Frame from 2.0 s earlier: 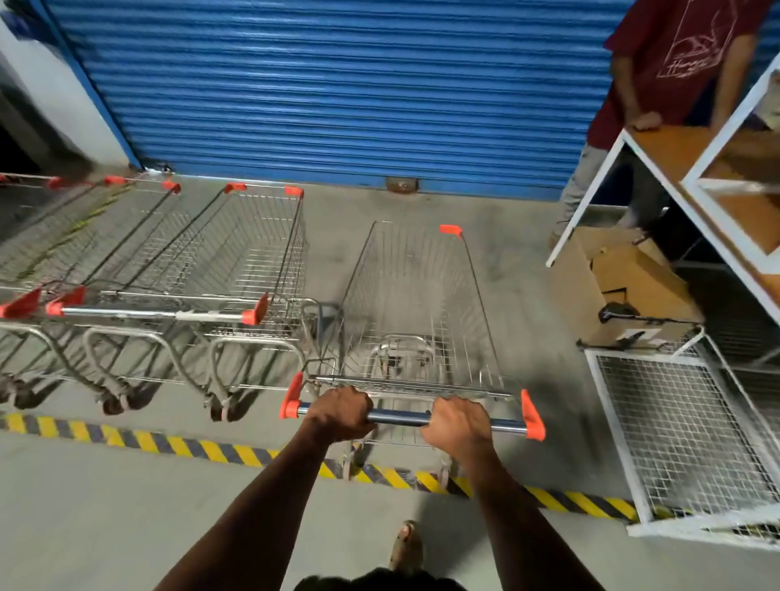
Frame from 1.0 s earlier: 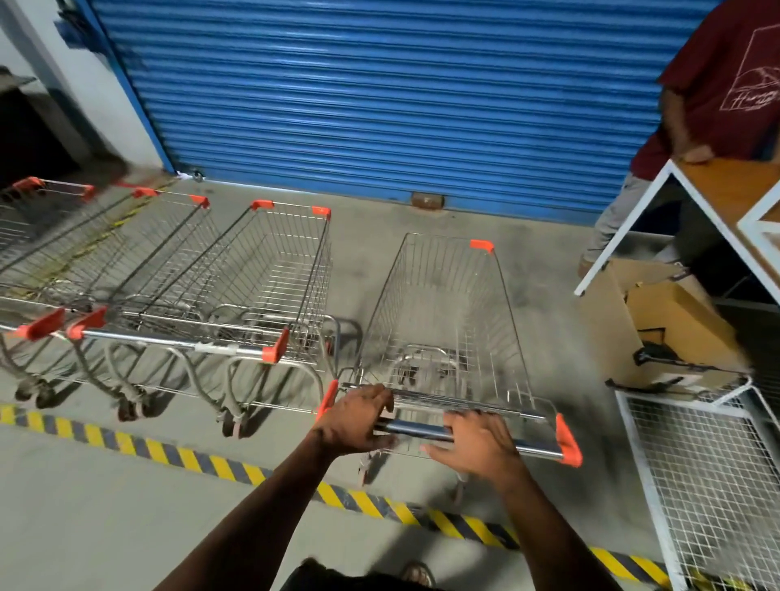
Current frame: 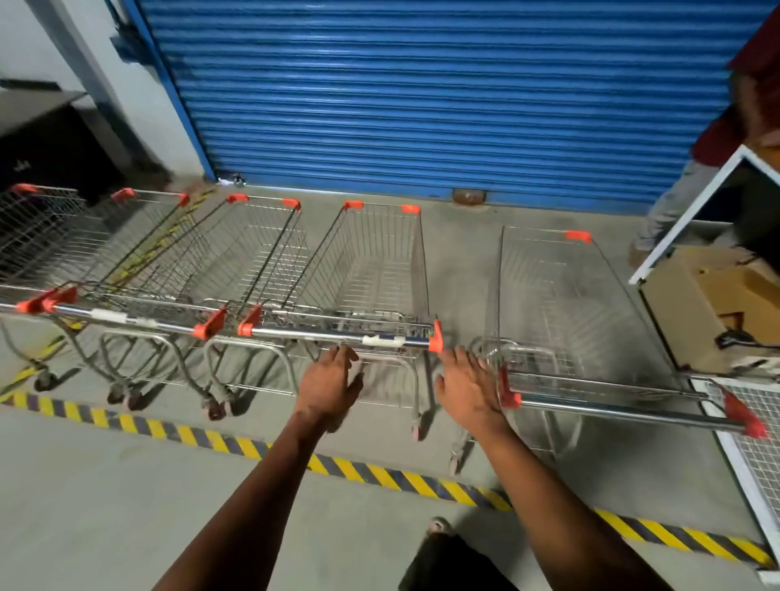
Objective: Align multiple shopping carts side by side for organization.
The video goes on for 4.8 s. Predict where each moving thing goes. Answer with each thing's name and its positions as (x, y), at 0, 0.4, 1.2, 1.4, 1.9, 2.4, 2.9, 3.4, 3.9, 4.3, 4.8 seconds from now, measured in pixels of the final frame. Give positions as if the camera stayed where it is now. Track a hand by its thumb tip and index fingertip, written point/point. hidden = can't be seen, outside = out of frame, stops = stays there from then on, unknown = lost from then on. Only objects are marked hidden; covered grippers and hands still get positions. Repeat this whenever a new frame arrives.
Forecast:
wire shopping cart with orange corners: (363, 292) (362, 285) (383, 305) (392, 308) (397, 313) (400, 317) (400, 317) (405, 318) (483, 330) stops
left hand: (360, 377)/(353, 364) (324, 339)/(319, 323) (328, 360)/(310, 359) (336, 363)/(318, 359) (345, 374)/(325, 372) (345, 381)/(326, 380) (327, 370)/(316, 353) (192, 361)/(186, 348) (108, 343)/(97, 312) (114, 322)/(111, 305) (107, 338)/(112, 336)
right hand: (442, 381)/(447, 359) (373, 339)/(384, 325) (370, 363)/(406, 373) (374, 367)/(412, 376) (387, 382)/(422, 389) (390, 391)/(423, 395) (409, 372)/(421, 382) (281, 345)/(293, 349) (157, 342)/(164, 316) (145, 321)/(174, 318) (126, 340)/(177, 345)

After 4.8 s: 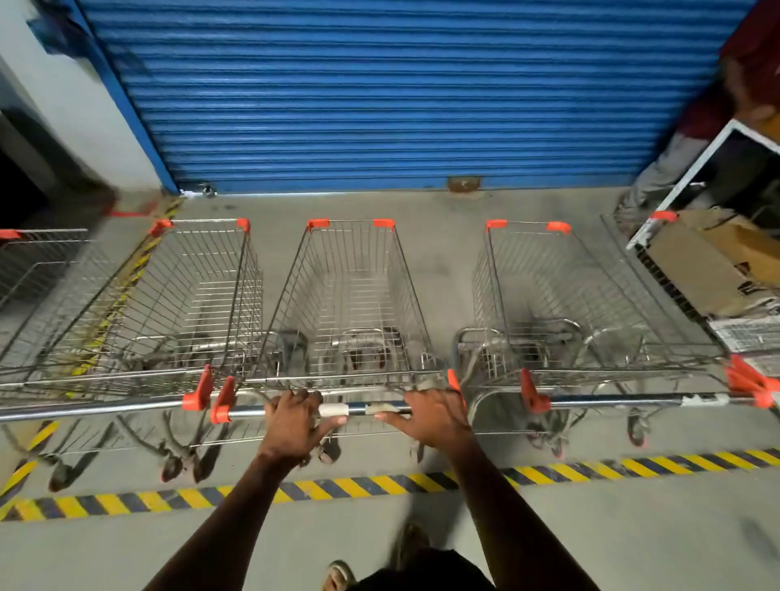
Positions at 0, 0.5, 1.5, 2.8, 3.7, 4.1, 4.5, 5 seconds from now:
wire shopping cart with orange corners: (350, 323) (370, 321) (377, 322) (394, 324) (400, 318) stops
wire shopping cart with orange corners: (171, 323) (171, 323) (171, 323) (171, 323) (188, 326) (188, 332) (204, 329) (204, 331)
left hand: (342, 417)/(318, 412) (373, 411)/(345, 408) (385, 417)/(357, 412) (198, 425)/(187, 397) (17, 428)/(20, 404) (23, 438)/(33, 432) (31, 429)/(52, 421) (49, 434)/(59, 425)
right hand: (378, 415)/(407, 404) (406, 410)/(437, 404) (418, 416)/(445, 406) (298, 383)/(312, 387) (41, 419)/(91, 403) (28, 440)/(97, 419) (52, 432)/(116, 421) (60, 436)/(123, 415)

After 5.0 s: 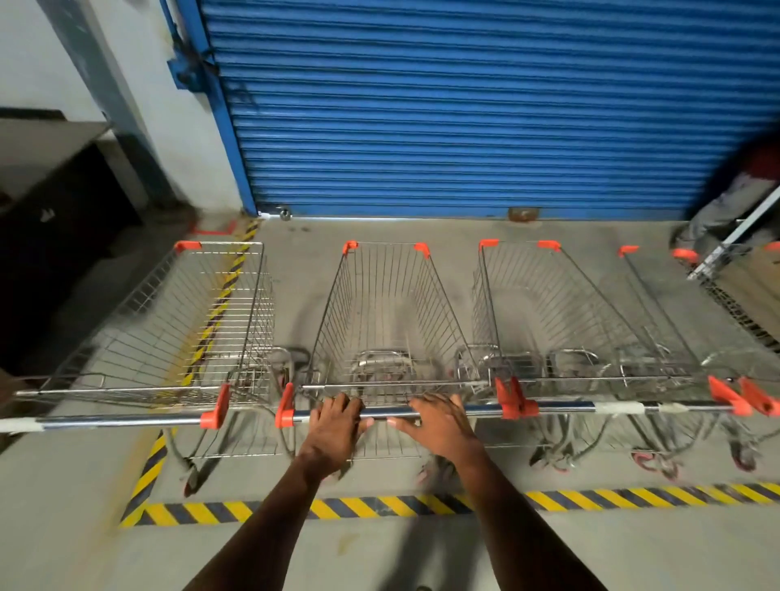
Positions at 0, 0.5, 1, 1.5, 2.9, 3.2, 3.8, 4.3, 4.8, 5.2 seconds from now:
wire shopping cart with orange corners: (189, 341) (189, 341) (202, 336) (223, 343) (241, 342) (241, 339) (241, 339) (230, 344) (216, 342) (216, 342)
left hand: (372, 418)/(360, 413) (305, 432)/(293, 398) (122, 446)/(123, 403) (91, 427)/(88, 426) (123, 431)/(133, 421) (122, 423)/(136, 421) (159, 432)/(167, 418) (271, 408)/(261, 411) (296, 391)/(280, 395) (301, 393)/(275, 393)
right hand: (389, 419)/(409, 406) (359, 399)/(372, 396) (164, 424)/(168, 389) (129, 424)/(167, 414) (163, 425)/(208, 411) (158, 425)/(209, 413) (249, 439)/(249, 414) (309, 436)/(323, 417) (422, 414)/(418, 402) (484, 398)/(493, 373)

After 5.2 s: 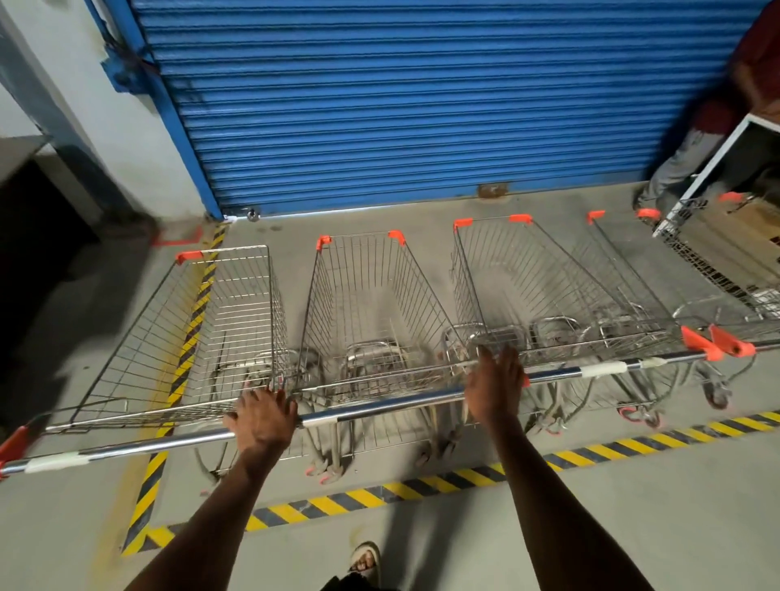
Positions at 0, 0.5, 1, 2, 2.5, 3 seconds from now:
wire shopping cart with orange corners: (534, 305) (526, 305) (526, 308) (510, 308) (502, 307) (503, 314)
left hand: (293, 399)/(266, 402) (409, 377)/(399, 362) (504, 352)/(497, 364) (606, 394)/(583, 363) (706, 378)/(681, 349) (739, 343)/(697, 350)
right hand: (476, 378)/(482, 353) (492, 366)/(492, 357) (496, 360)/(499, 368) (642, 377)/(632, 359) (723, 352)/(712, 332) (752, 341)/(714, 331)

